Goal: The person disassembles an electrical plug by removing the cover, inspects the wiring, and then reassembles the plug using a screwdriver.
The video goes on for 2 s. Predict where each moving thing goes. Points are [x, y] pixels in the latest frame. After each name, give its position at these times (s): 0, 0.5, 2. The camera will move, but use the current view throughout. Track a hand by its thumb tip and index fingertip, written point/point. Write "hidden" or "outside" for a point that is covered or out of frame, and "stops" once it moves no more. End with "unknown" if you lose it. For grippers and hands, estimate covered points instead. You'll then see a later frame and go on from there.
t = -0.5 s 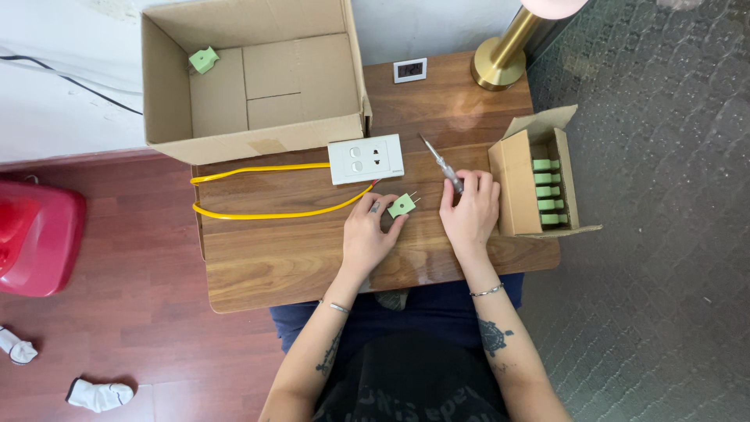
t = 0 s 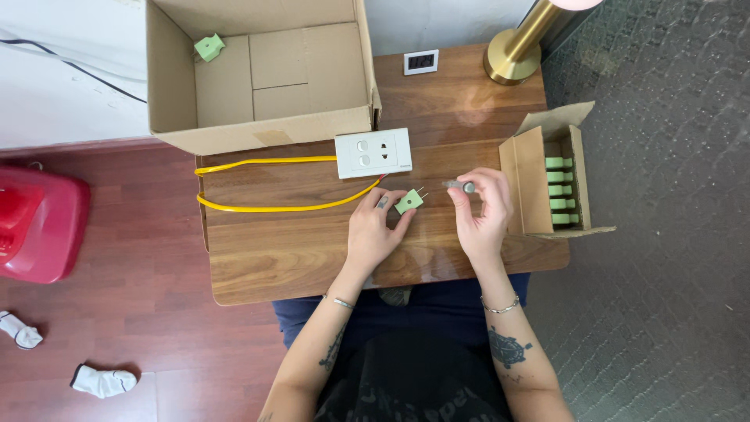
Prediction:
clear-handled tester screwdriver: [457, 186] [430, 186] [416, 197]
right hand: [451, 183]/[459, 179] [425, 184]/[426, 174] [408, 203]/[410, 181]

